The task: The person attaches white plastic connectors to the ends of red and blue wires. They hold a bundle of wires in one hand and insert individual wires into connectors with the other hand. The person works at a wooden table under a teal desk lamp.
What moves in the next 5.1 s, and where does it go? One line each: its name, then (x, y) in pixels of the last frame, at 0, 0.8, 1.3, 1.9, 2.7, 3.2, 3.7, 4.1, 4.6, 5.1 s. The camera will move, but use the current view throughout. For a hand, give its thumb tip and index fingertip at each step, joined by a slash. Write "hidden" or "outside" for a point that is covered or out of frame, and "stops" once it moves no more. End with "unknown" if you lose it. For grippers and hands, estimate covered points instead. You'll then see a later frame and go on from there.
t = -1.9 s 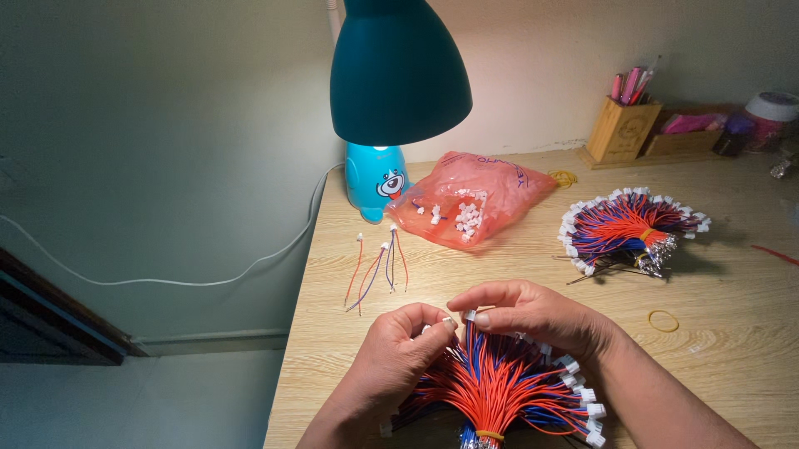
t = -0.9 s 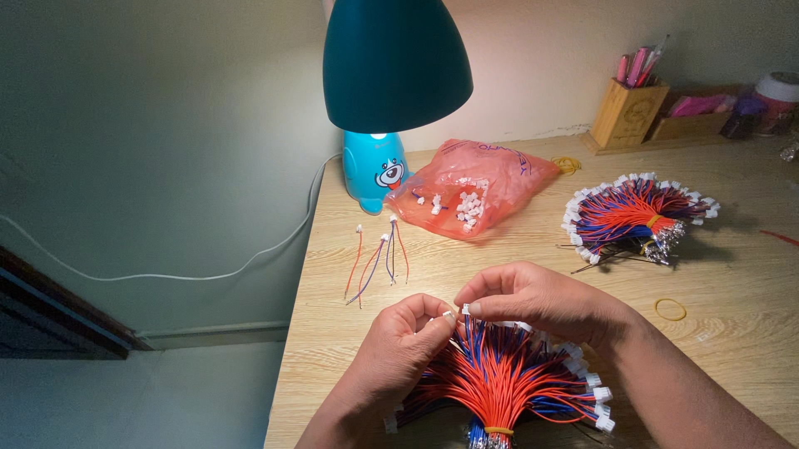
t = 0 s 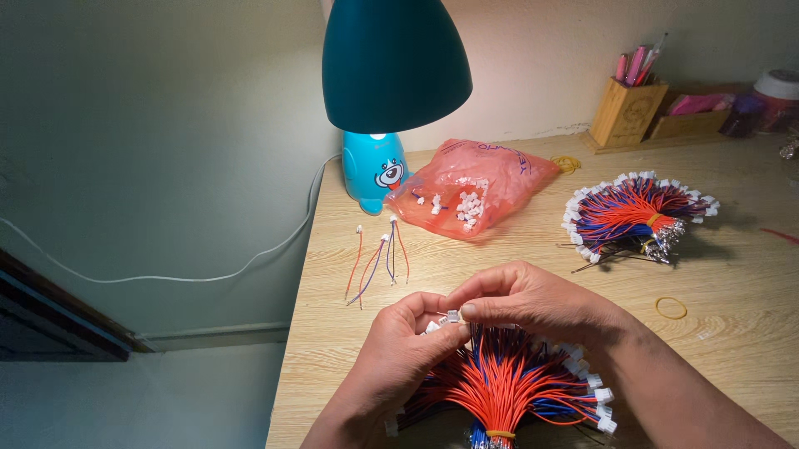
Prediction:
left hand: (470, 328)/(462, 311) (465, 325)/(467, 291) (471, 329)/(477, 310) (465, 323)/(456, 316) (472, 335)/(463, 314) (467, 333)/(481, 302) (468, 336)/(471, 300) (465, 338)/(468, 290) (469, 323)/(455, 321) (444, 314)/(460, 304)
right hand: (464, 312)/(445, 310) (477, 308)/(461, 284) (472, 312)/(453, 275) (488, 313)/(466, 287) (471, 303)/(456, 287) (483, 314)/(458, 285) (475, 311)/(456, 285) (474, 316)/(442, 277) (477, 326)/(469, 327) (472, 321)/(464, 317)

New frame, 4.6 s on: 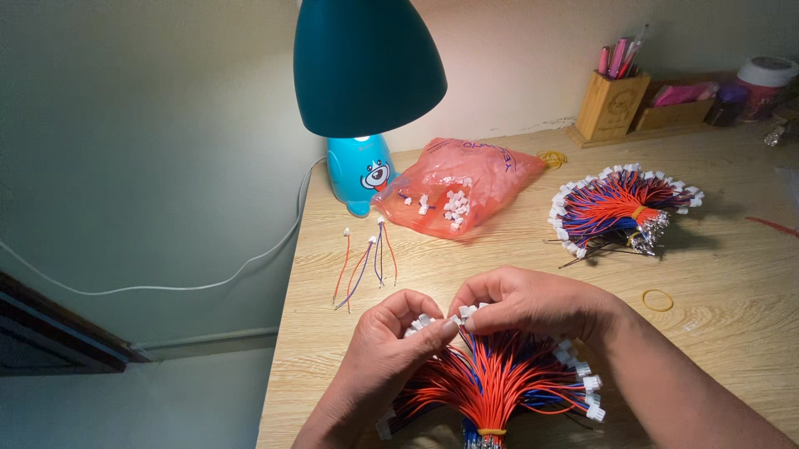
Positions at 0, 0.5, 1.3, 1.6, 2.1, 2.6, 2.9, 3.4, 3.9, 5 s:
left hand: (455, 324)/(441, 322) (430, 315)/(446, 304) (438, 326)/(447, 309) (444, 321)/(440, 331) (458, 324)/(462, 315) (446, 324)/(440, 324) (441, 319)/(439, 309) (451, 327)/(442, 334) (431, 342)/(434, 324) (447, 321)/(447, 329)
right hand: (464, 326)/(456, 327) (458, 321)/(451, 317) (468, 319)/(455, 303) (475, 325)/(454, 302) (458, 332)/(442, 303) (470, 327)/(449, 298) (468, 327)/(447, 304) (469, 328)/(443, 297) (476, 325)/(445, 284) (474, 326)/(450, 281)

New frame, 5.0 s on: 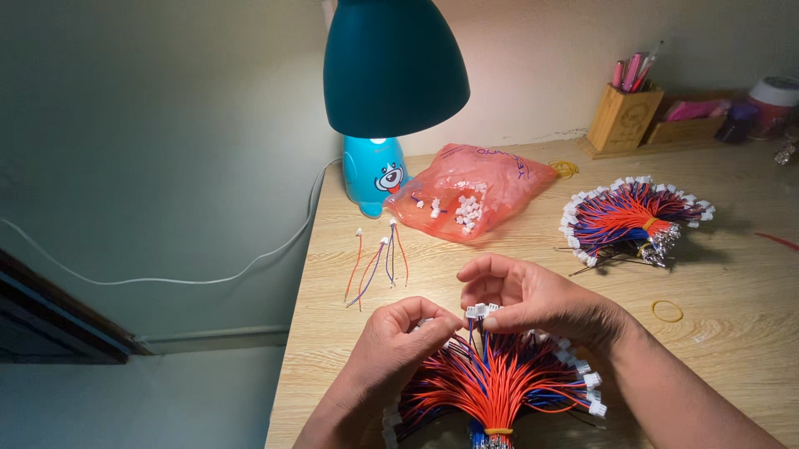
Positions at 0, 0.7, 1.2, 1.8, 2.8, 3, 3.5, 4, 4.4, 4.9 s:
left hand: (460, 321)/(459, 329) (459, 326)/(462, 320) (467, 329)/(465, 326) (451, 310)/(452, 324) (444, 319)/(449, 304) (439, 317)/(453, 293) (453, 313)/(459, 305) (449, 318)/(451, 321) (458, 320)/(458, 311) (455, 320)/(455, 323)
right hand: (486, 327)/(463, 283) (482, 326)/(458, 285) (482, 325)/(454, 285) (498, 266)/(472, 243) (469, 311)/(460, 310) (471, 311)/(461, 309) (467, 313)/(462, 313) (468, 310)/(460, 310) (462, 314)/(452, 315) (475, 316)/(464, 309)

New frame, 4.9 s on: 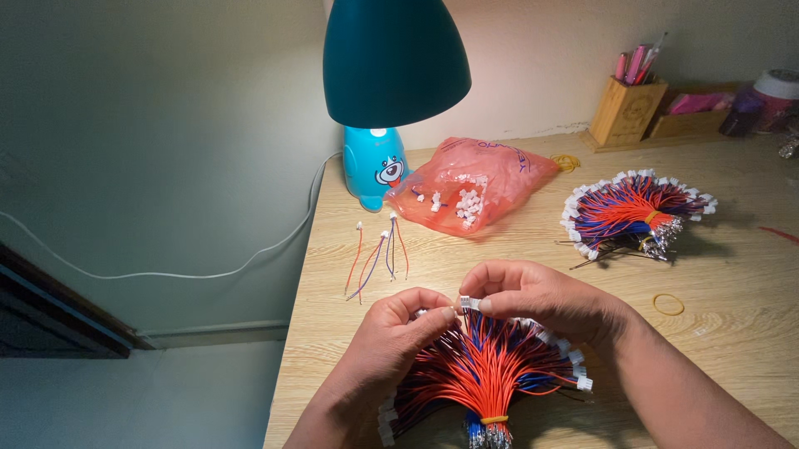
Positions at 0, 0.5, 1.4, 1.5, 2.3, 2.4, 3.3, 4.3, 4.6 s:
left hand: (455, 313)/(454, 315) (451, 318)/(461, 305) (463, 314)/(457, 313) (460, 314)/(451, 314) (462, 316)/(465, 305) (461, 317)/(465, 306) (454, 319)/(465, 298) (459, 318)/(459, 319) (458, 320)/(460, 318)

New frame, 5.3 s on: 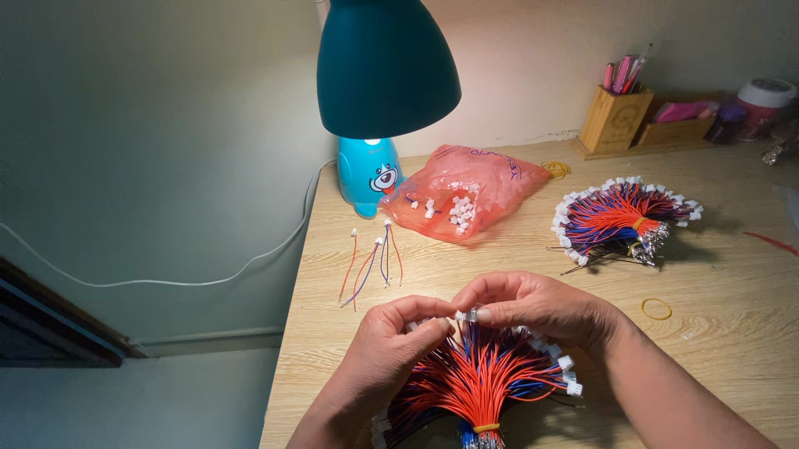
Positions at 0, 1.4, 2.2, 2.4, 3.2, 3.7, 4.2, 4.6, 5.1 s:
left hand: (450, 325)/(458, 318) (438, 323)/(444, 321) (452, 328)/(442, 329) (454, 328)/(436, 327) (454, 325)/(445, 315) (452, 328)/(445, 310) (458, 345)/(453, 308) (449, 336)/(454, 304) (450, 335)/(460, 306)
right hand: (477, 318)/(459, 311) (468, 311)/(453, 293) (459, 316)/(448, 297) (462, 316)/(447, 298) (460, 316)/(451, 312) (462, 316)/(450, 316) (455, 319)/(442, 321) (464, 320)/(456, 314) (472, 321)/(457, 330)

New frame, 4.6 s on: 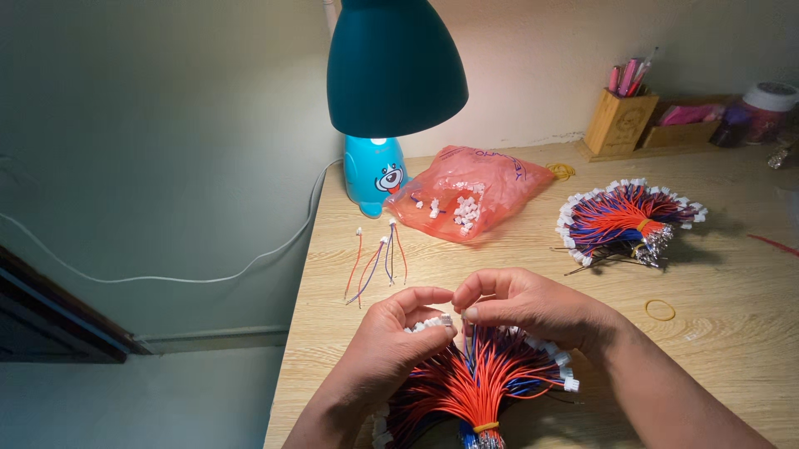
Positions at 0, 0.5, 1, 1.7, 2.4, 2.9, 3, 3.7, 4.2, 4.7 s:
bundle of red and blue wires with white connectors: (477, 382) (478, 382) (478, 384) (465, 394) (467, 391) (468, 392) (468, 392) (471, 396) (470, 394) (469, 386)
left hand: (451, 332)/(456, 301) (452, 331)/(462, 303) (443, 339)/(463, 324) (451, 322)/(450, 323) (447, 324)/(464, 314) (452, 325)/(451, 318) (453, 326)/(448, 322) (463, 324)/(451, 320) (448, 324)/(444, 331) (445, 325)/(461, 311)
right hand: (466, 317)/(458, 311) (474, 319)/(459, 327) (469, 316)/(458, 303) (470, 325)/(451, 305) (464, 319)/(454, 316) (462, 318)/(456, 318) (463, 316)/(455, 319) (450, 324)/(463, 323) (465, 324)/(461, 318) (460, 318)/(453, 299)

